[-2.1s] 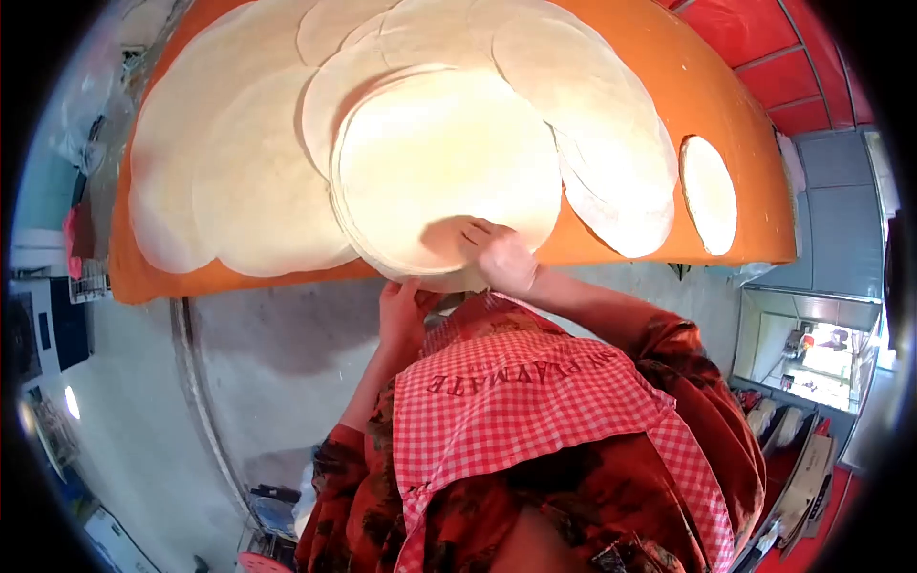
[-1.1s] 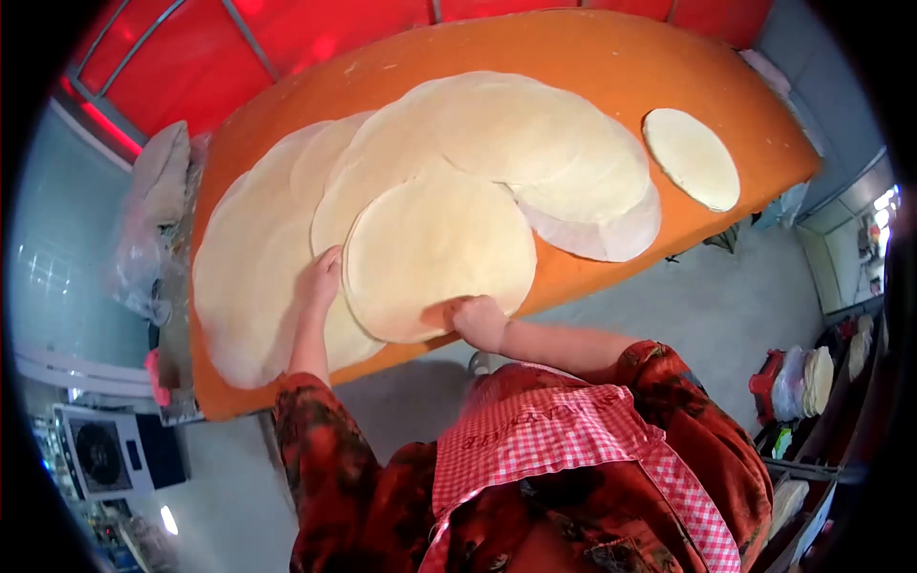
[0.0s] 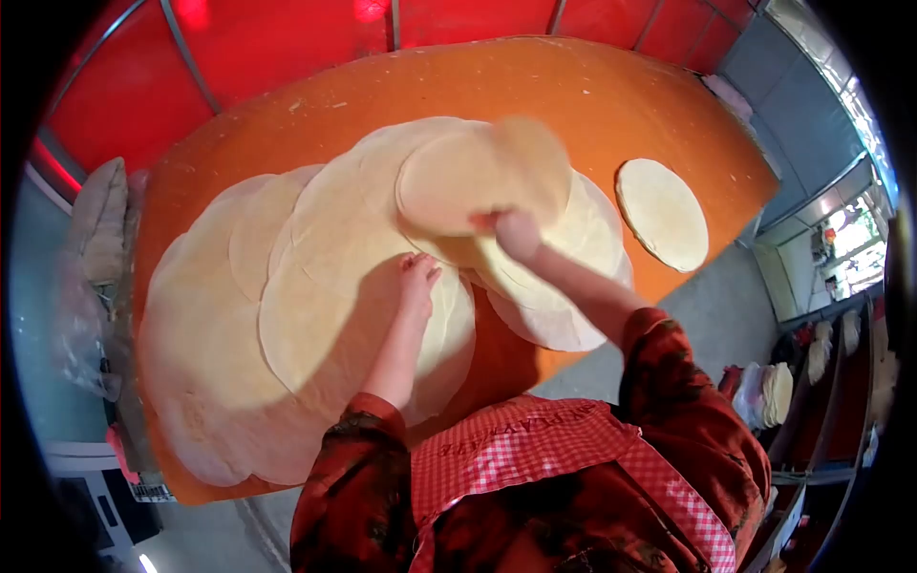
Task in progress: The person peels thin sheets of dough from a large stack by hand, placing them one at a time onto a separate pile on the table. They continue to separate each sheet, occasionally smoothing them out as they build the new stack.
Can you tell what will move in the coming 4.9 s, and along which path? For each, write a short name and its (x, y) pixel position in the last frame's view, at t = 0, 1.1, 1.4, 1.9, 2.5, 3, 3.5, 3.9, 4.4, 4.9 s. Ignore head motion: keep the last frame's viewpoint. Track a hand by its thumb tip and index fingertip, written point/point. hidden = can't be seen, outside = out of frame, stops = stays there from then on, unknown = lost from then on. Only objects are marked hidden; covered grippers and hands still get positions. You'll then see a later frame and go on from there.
stack of thin round dough sheets: (483, 179) (463, 87) (445, 162) (422, 150) (373, 213) (372, 217) (372, 213) (374, 214) (371, 215) (392, 287)
left hand: (428, 258)/(416, 253) (398, 224)/(390, 223) (396, 214)/(397, 217) (376, 241)/(363, 238) (337, 289)/(334, 291) (330, 274)/(343, 269) (334, 277)/(342, 265) (337, 277)/(342, 266) (336, 264)/(340, 257) (363, 349)/(360, 339)
right hand: (499, 226)/(490, 220) (468, 119)/(455, 117) (450, 223)/(447, 212) (446, 144)/(440, 143) (400, 274)/(388, 258) (392, 296)/(383, 258) (386, 285)/(382, 249) (373, 285)/(374, 250) (374, 293)/(369, 255) (426, 361)/(404, 341)

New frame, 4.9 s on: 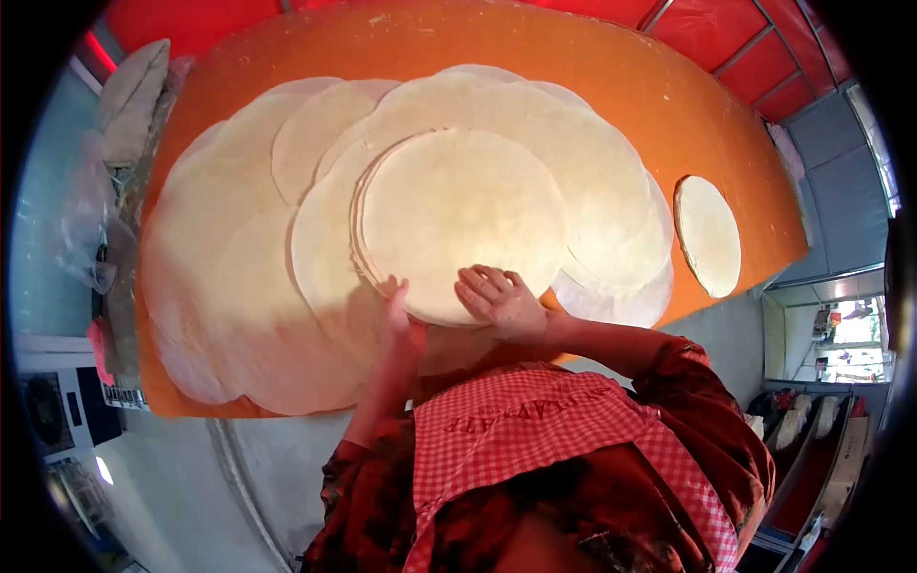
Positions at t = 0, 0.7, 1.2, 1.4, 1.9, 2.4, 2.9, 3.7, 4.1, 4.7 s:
left hand: (412, 283)/(407, 271) (417, 280)/(418, 272) (381, 284)/(398, 269) (375, 287)/(397, 271) (378, 283)/(398, 269) (397, 283)/(407, 274) (370, 287)/(394, 271) (379, 287)/(404, 270) (376, 283)/(401, 267) (380, 279)/(405, 263)
right hand: (480, 311)/(463, 284) (536, 193)/(550, 173) (452, 243)/(456, 223) (417, 319)/(422, 285) (408, 312)/(421, 282) (415, 306)/(407, 278) (399, 308)/(404, 282) (431, 308)/(418, 279) (409, 310)/(410, 263) (423, 296)/(413, 258)

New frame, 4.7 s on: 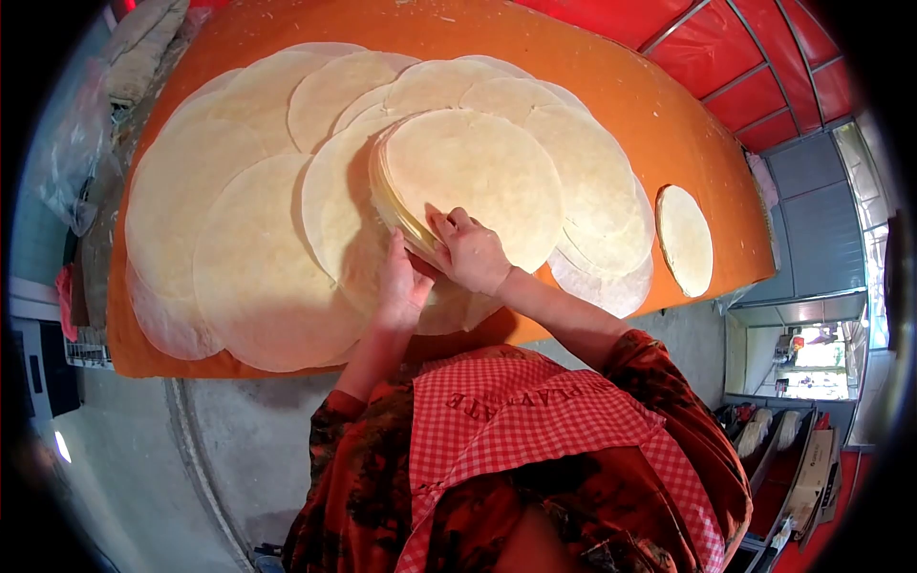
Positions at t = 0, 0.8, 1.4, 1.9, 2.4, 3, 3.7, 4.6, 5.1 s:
stack of thin round dough sheets: (468, 195) (469, 196) (471, 195) (470, 198) (468, 197) (475, 201) (485, 212) (482, 217) (481, 235)
left hand: (394, 230)/(418, 219) (394, 231)/(417, 222) (406, 244)/(408, 238) (403, 248)/(406, 242) (390, 240)/(401, 236) (395, 244)/(403, 239) (419, 243)/(407, 241) (416, 263)/(408, 236) (407, 272)/(407, 265)
right hand: (441, 246)/(436, 208) (426, 256)/(433, 224) (429, 250)/(435, 216) (437, 257)/(434, 234) (418, 260)/(432, 226) (445, 261)/(440, 235) (586, 232)/(552, 222) (547, 243)/(540, 237) (555, 238)/(544, 226)

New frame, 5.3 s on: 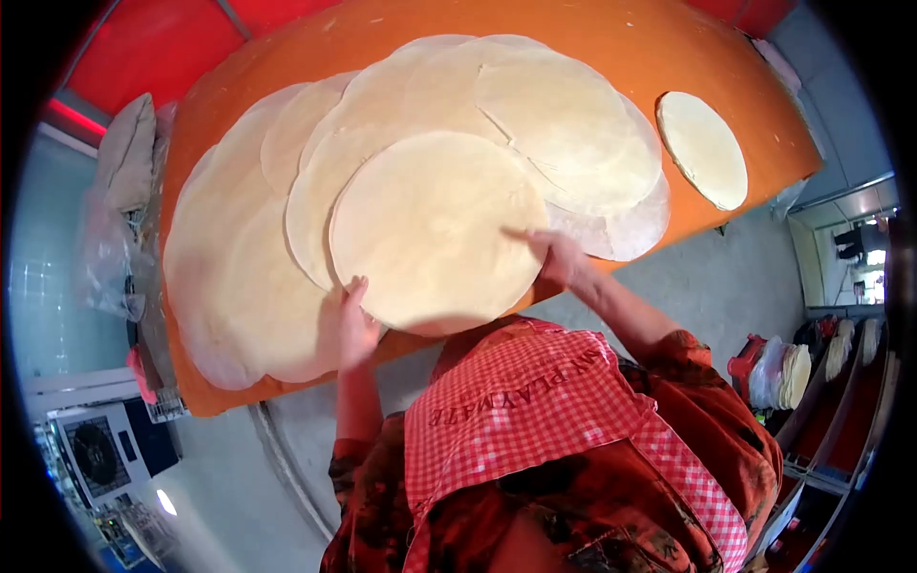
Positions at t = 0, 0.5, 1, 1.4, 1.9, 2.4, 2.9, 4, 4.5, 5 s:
stack of thin round dough sheets: (438, 233) (432, 236) (426, 226) (423, 245) (422, 245) (419, 239) (430, 243) (429, 241) (432, 167) (452, 225)
left hand: (362, 281)/(365, 273) (376, 301)/(372, 282) (388, 293)/(373, 281) (354, 292)/(351, 279) (360, 305)/(356, 284) (347, 277)/(344, 264) (362, 283)/(360, 274) (380, 302)/(376, 296) (326, 277)/(344, 261) (398, 288)/(395, 266)
right hand: (527, 226)/(511, 217) (516, 220)/(505, 215) (520, 217)/(494, 209) (511, 236)/(498, 217) (503, 214)/(504, 210) (510, 213)/(506, 200) (509, 226)/(510, 217) (513, 318)/(486, 266) (492, 73)/(479, 63) (529, 189)/(532, 194)

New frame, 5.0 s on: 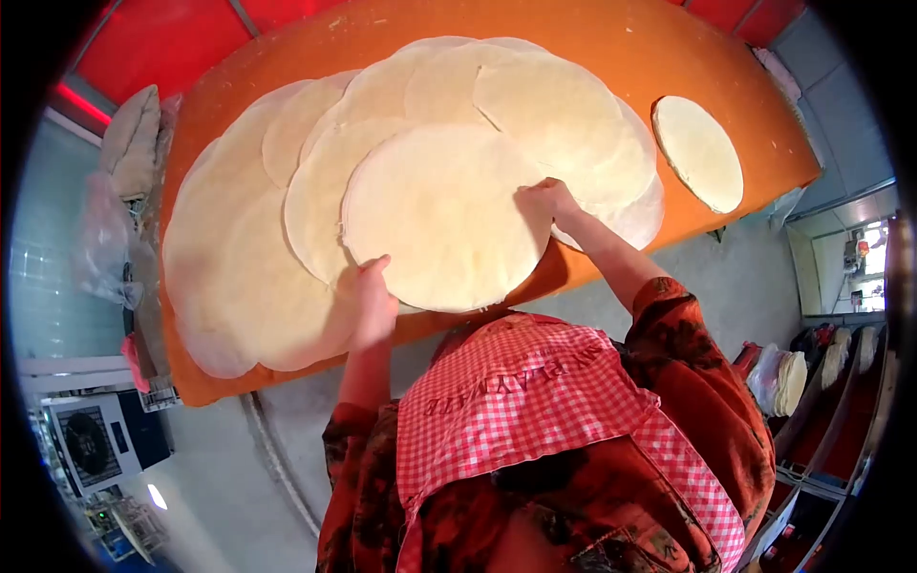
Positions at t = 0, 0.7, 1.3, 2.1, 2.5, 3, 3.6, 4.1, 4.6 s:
stack of thin round dough sheets: (446, 218) (443, 213) (423, 222) (430, 225) (406, 220) (408, 223) (419, 230) stops
left hand: (390, 277)/(388, 256) (370, 265)/(383, 243) (355, 267)/(356, 254) (363, 267)/(352, 259) (327, 260)/(323, 241) (343, 262)/(343, 253) (342, 262)/(339, 254) (339, 272)/(335, 259) (339, 272)/(337, 257)
right hand: (522, 186)/(526, 191) (525, 206)/(518, 206) (503, 179)/(498, 173) (521, 199)/(513, 195) (490, 237)/(483, 228) (487, 207)/(484, 199) (490, 204)/(492, 207) (489, 202)/(494, 208) (502, 207)/(509, 191)

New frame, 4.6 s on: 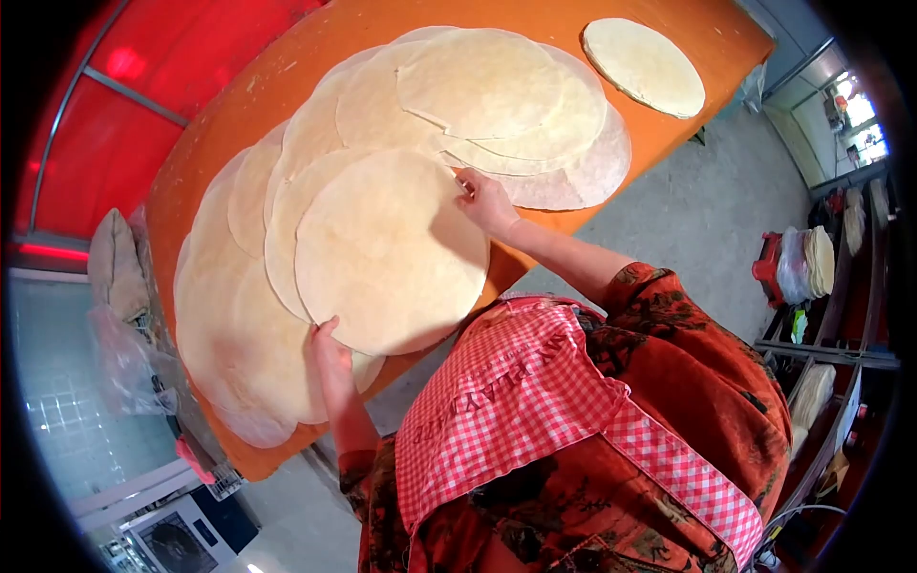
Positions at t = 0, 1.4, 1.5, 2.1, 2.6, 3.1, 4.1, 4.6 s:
stack of thin round dough sheets: (391, 251) (391, 258) (392, 258) (391, 254) (389, 253) (618, 49) (652, 68) (648, 64)
left hand: (334, 319)/(329, 305) (333, 317)/(329, 307) (334, 316)/(328, 306) (334, 316)/(330, 306) (317, 318)/(306, 296) (571, 42)/(549, 26) (619, 66)/(603, 59) (659, 80)/(645, 55)
right hand: (459, 201)/(460, 182) (463, 213)/(465, 193) (469, 213)/(473, 192) (470, 225)/(456, 233) (439, 207)/(440, 178) (680, 38)/(673, 31) (699, 72)/(702, 73) (675, 30)/(675, 27)

